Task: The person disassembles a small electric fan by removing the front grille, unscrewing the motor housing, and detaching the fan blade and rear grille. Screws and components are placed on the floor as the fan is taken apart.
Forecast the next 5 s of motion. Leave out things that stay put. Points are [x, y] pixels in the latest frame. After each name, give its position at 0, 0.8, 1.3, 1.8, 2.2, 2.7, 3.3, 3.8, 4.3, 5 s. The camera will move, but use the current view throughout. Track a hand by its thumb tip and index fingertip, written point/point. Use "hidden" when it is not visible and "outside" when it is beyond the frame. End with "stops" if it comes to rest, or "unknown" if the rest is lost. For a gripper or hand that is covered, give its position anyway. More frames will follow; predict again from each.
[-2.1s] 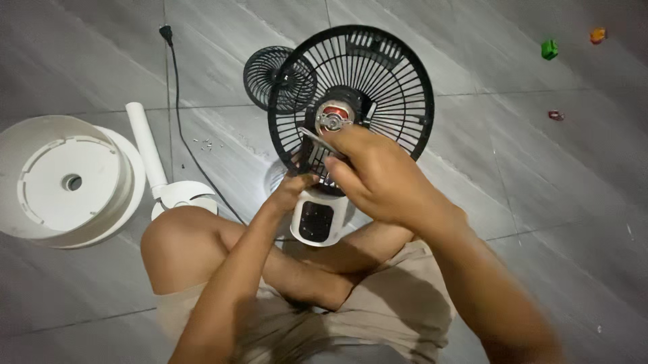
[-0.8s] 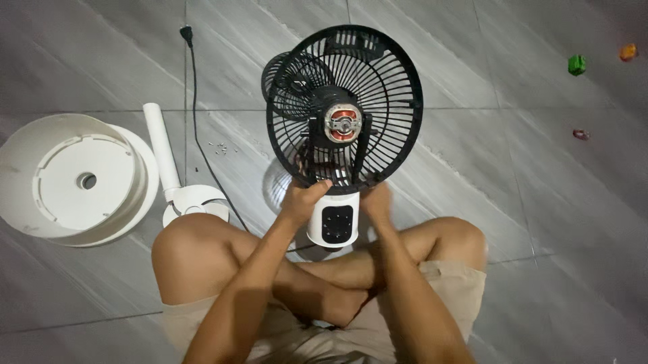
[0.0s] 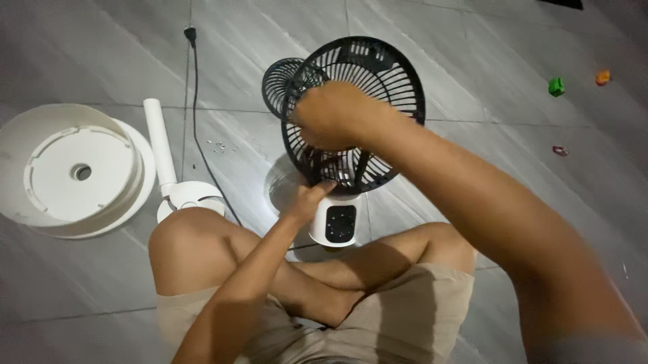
fan body with black rear grille and white base: [350, 131] [353, 134] [351, 134] [358, 136] [348, 137] [341, 120] [335, 119] [326, 117] [332, 113] [321, 116]
motor in black cylindrical housing: hidden [359, 114] [358, 115] [351, 115] [346, 115] [340, 115] [334, 113] [326, 107] [339, 110] [354, 118]
left hand: [333, 182]/[335, 173] [339, 184]/[330, 162] [338, 185]/[329, 165] [338, 186]/[329, 165] [326, 181]/[308, 157] [332, 199]/[319, 171] [335, 194]/[322, 170] [328, 166]/[305, 142] [339, 180]/[324, 146] [329, 189]/[331, 169]
right hand: [315, 130]/[314, 129] [313, 147]/[305, 128] [308, 136]/[301, 131] [312, 150]/[305, 139] [251, 136]/[258, 136] [228, 141]/[230, 135] [187, 151]/[191, 139] [309, 127]/[371, 88] [325, 135]/[362, 98] [359, 152]/[386, 96]

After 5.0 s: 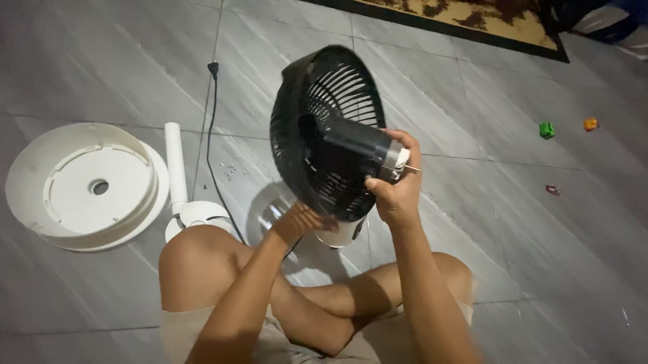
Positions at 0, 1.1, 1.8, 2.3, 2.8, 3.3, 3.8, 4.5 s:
fan body with black rear grille and white base: [329, 147] [286, 147] [267, 135] [268, 142] [267, 142] [272, 143] [267, 139] [262, 143]
motor in black cylindrical housing: [362, 150] [325, 139] [307, 129] [305, 130] [307, 130] [309, 131] [305, 125] [299, 127]
black-handled screwdriver: hidden hidden [366, 204] [372, 213] [367, 199] [383, 193] [379, 184] [375, 186]
left hand: [333, 215]/[335, 196] [320, 204]/[316, 188] [302, 202]/[298, 187] [302, 192]/[298, 177] [302, 191]/[297, 177] [303, 192]/[297, 178] [306, 198]/[302, 181] [306, 196]/[302, 182]
right hand: [367, 181]/[391, 132] [350, 209]/[348, 205] [364, 212]/[366, 207] [369, 227]/[369, 198] [366, 211]/[365, 180] [381, 202]/[379, 171] [378, 196]/[387, 190] [375, 194]/[383, 184]

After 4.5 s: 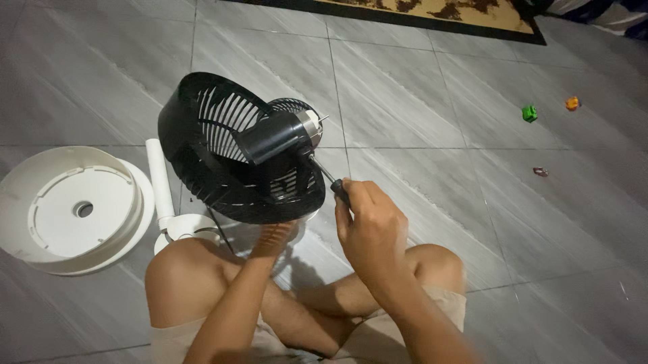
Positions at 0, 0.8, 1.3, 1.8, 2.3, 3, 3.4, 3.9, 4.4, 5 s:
fan body with black rear grille and white base: [243, 155] [243, 157] [242, 157] [242, 157] [240, 157] [261, 161] [260, 162] [262, 161] stops
motor in black cylindrical housing: [278, 135] [275, 136] [274, 135] [275, 133] [268, 133] [286, 136] [284, 139] [287, 136] [288, 136] [293, 140]
black-handled screwdriver: [337, 186] [327, 183] [326, 183] [318, 177] [307, 175] [299, 161] [301, 163] [304, 163] [313, 169] [306, 164]
left hand: [293, 203]/[287, 189] [293, 199]/[288, 190] [297, 199]/[290, 189] [300, 201]/[296, 187] [308, 200]/[300, 181] [319, 196]/[310, 179] [317, 193]/[311, 186] [319, 195]/[311, 176] [319, 199]/[307, 180] [319, 199]/[311, 182]
right hand: [339, 194]/[344, 183] [322, 193]/[337, 186] [322, 190]/[335, 180] [326, 187]/[325, 186] [306, 183]/[323, 193] [325, 181]/[315, 173] [327, 179]/[319, 171] [330, 185]/[321, 173] [326, 179]/[320, 164] [318, 190]/[294, 159]

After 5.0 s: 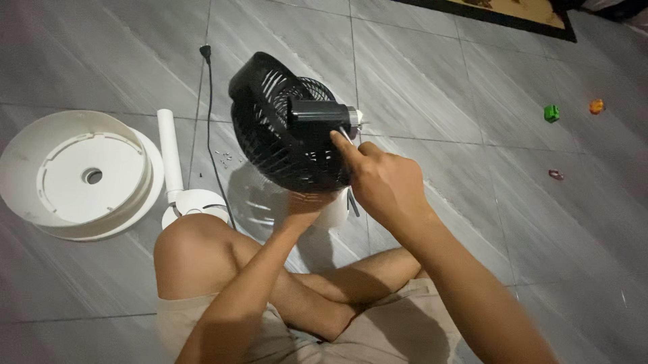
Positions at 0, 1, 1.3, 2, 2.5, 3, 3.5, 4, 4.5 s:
fan body with black rear grille and white base: [294, 136] [286, 136] [268, 126] [288, 141] [293, 141] [304, 140] [308, 140] [288, 131] [277, 122]
motor in black cylindrical housing: [323, 115] [319, 119] [304, 114] [328, 140] [327, 134] [338, 135] [333, 127] [312, 124] [303, 115]
black-handled screwdriver: [347, 140] [396, 192] [354, 188] hidden hidden hidden hidden hidden hidden
left hand: [344, 179]/[337, 161] [335, 188]/[334, 169] [318, 191]/[315, 167] [317, 199]/[315, 176] [317, 201]/[315, 179] [317, 206]/[316, 184] [316, 205]/[313, 183] [312, 198]/[307, 175] [308, 194]/[303, 173]
right hand: [356, 167]/[336, 133] [399, 180]/[405, 162] [349, 189]/[353, 177] [382, 180]/[382, 177] [345, 206]/[337, 201] [334, 197]/[313, 180] [333, 197]/[323, 184] [324, 195]/[325, 192] [377, 167]/[369, 165]

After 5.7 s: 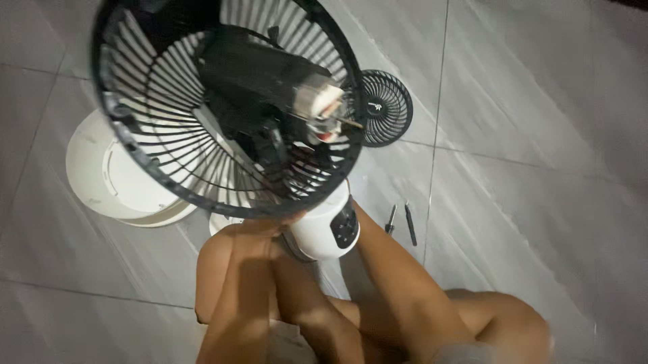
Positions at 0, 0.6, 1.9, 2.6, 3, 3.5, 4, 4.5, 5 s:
fan body with black rear grille and white base: [238, 111] [311, 117] [338, 156] [352, 160] [350, 186] [345, 186] [342, 196] [347, 201] [348, 201]
motor in black cylindrical housing: [275, 83] [351, 106] [344, 168] [360, 159] [356, 172] [341, 179] [347, 182] [347, 190] [348, 189]
left hand: [292, 199]/[290, 180] [330, 219]/[335, 196] [348, 235]/[354, 211] [332, 233]/[339, 211] [327, 220]/[316, 193] [331, 212]/[324, 192] [330, 206]/[323, 192] [328, 210]/[324, 194] [330, 213]/[326, 197]
right hand: [311, 175]/[308, 171] [368, 230]/[385, 166] [363, 236]/[349, 171] [376, 207]/[357, 167] [363, 211]/[353, 175] [348, 219]/[344, 183] [373, 212]/[375, 177] [376, 214]/[370, 187] [375, 221]/[371, 186]

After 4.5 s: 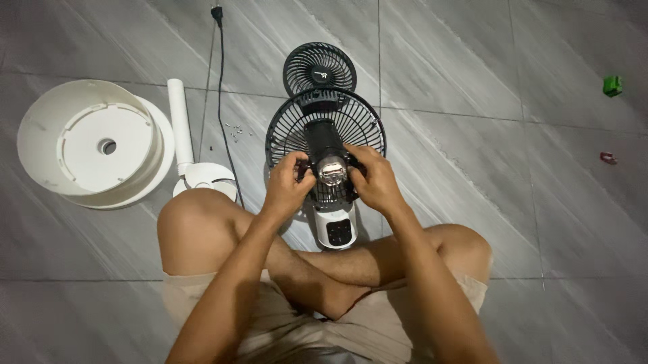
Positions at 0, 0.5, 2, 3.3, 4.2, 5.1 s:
fan body with black rear grille and white base: [327, 162] [327, 161] [343, 163] [339, 166] stops
motor in black cylindrical housing: [326, 152] [326, 151] [346, 160] [350, 145] stops
left hand: [310, 172]/[305, 158] [312, 174]/[307, 160] [321, 181]/[321, 163] [328, 187]/[320, 163] [317, 184]/[315, 178] [329, 184]/[321, 175]
right hand: [353, 170]/[346, 146] [353, 176]/[346, 146] [347, 152]/[342, 143] [364, 134]/[347, 153] stops

